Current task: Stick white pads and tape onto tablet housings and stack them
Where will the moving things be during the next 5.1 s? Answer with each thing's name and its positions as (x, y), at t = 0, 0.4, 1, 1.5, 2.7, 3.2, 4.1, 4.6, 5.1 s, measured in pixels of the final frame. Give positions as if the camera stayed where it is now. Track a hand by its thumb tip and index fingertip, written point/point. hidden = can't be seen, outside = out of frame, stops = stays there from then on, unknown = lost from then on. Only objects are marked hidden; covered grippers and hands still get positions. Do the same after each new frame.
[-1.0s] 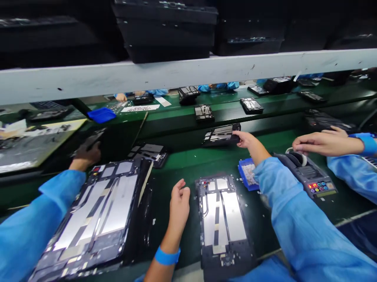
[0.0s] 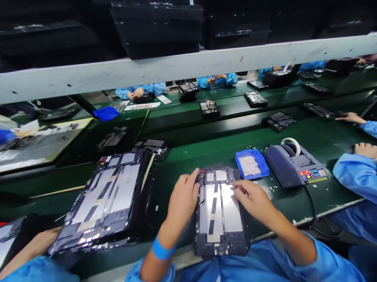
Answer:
left hand: (197, 185)/(199, 172) (199, 177)/(207, 175) (199, 177)/(207, 174) (199, 178)/(203, 180) (202, 179)/(202, 180) (200, 180)/(199, 182) (202, 180)/(201, 182) (199, 180)/(199, 181) (196, 177)/(200, 173)
right hand: (236, 190)/(231, 188) (222, 175)/(218, 175) (213, 167)/(209, 169) (205, 175)/(203, 176) (251, 161)/(252, 165) (204, 181)/(204, 184) (207, 180)/(206, 183) (244, 166)/(245, 171) (208, 171)/(210, 177)

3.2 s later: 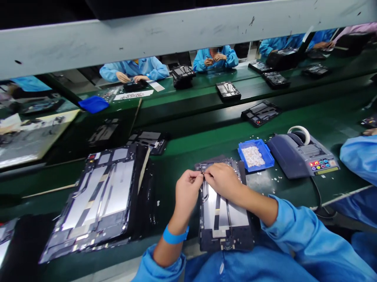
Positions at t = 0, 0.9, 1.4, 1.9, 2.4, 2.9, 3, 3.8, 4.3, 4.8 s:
left hand: (202, 175)/(201, 176) (203, 175)/(202, 176) (200, 174)/(201, 175) (196, 171)/(201, 166) (199, 175)/(204, 168) (195, 166)/(202, 163) (199, 164)/(203, 162) (202, 168)/(199, 168) (224, 182)/(222, 175) (194, 178)/(195, 181)
right hand: (205, 174)/(206, 177) (208, 173)/(208, 177) (248, 157)/(248, 162) (209, 164)/(212, 170) (208, 165)/(211, 169) (212, 175)/(204, 173) (215, 173)/(207, 173) (325, 172)/(322, 176) (257, 182)/(257, 186) (214, 169)/(207, 169)

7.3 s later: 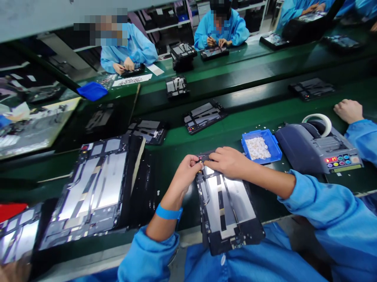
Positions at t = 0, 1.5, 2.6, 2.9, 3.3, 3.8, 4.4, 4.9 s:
black tablet housing with silver panel: (228, 204) (80, 200) (76, 190) stops
left hand: (202, 165)/(198, 161) (177, 183)/(181, 176) (196, 170)/(201, 170) (193, 174)/(198, 177) (197, 174)/(198, 173) (199, 178)/(200, 178) (197, 175)/(195, 176) (197, 176)/(196, 178)
right hand: (213, 166)/(207, 164) (100, 147)/(109, 152) (217, 161)/(211, 160) (200, 172)/(196, 173) (201, 171)/(199, 172) (207, 172)/(205, 175) (204, 176)/(203, 178) (231, 158)/(229, 161)

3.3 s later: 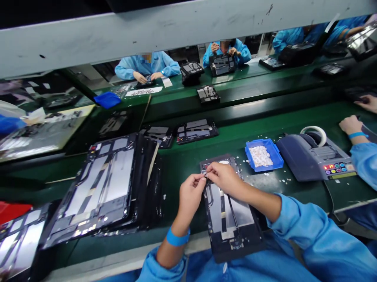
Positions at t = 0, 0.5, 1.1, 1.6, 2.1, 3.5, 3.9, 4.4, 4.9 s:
left hand: (205, 178)/(205, 177) (206, 182)/(207, 182) (204, 179)/(202, 179) (205, 180)/(203, 181) (195, 179)/(198, 176) (197, 174)/(202, 171) (207, 170)/(205, 172) (208, 169)/(205, 174) (208, 167)/(204, 168)
right hand: (208, 175)/(207, 176) (214, 176)/(212, 179) (211, 180)/(210, 183) (236, 164)/(235, 166) (213, 168)/(216, 175) (216, 175)/(207, 172) (218, 177)/(208, 172) (230, 177)/(221, 175) (335, 173)/(335, 180)

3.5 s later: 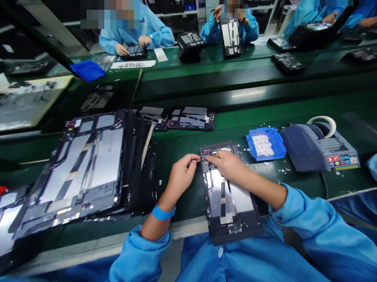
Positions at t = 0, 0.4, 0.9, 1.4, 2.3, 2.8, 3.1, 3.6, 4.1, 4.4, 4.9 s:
left hand: (195, 161)/(201, 158) (206, 157)/(203, 159) (208, 156)/(204, 161) (208, 153)/(203, 154) (201, 164)/(201, 168) (204, 163)/(205, 167) (207, 157)/(207, 160) stops
right hand: (216, 162)/(206, 159) (218, 164)/(207, 159) (231, 165)/(221, 163) (335, 166)/(333, 172) (222, 159)/(215, 158) (218, 160)/(211, 157) stops

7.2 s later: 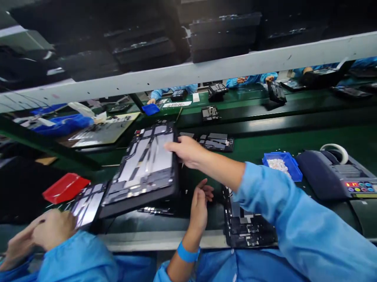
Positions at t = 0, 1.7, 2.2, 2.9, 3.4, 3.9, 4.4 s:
black tablet housing with silver panel: (188, 139) (188, 139) (199, 135) (245, 201) (249, 208) stops
left hand: (206, 191)/(202, 185) (208, 200)/(209, 193) (207, 196)/(209, 191) (227, 195)/(219, 181) (223, 174)/(227, 172) (222, 174)/(225, 176) (228, 177)/(229, 178)
right hand: (159, 147)/(162, 148) (202, 139)/(203, 140) (208, 132)/(209, 133) (272, 209)/(266, 191) (263, 201)/(258, 186) (229, 174)/(226, 175) (231, 175)/(229, 176)

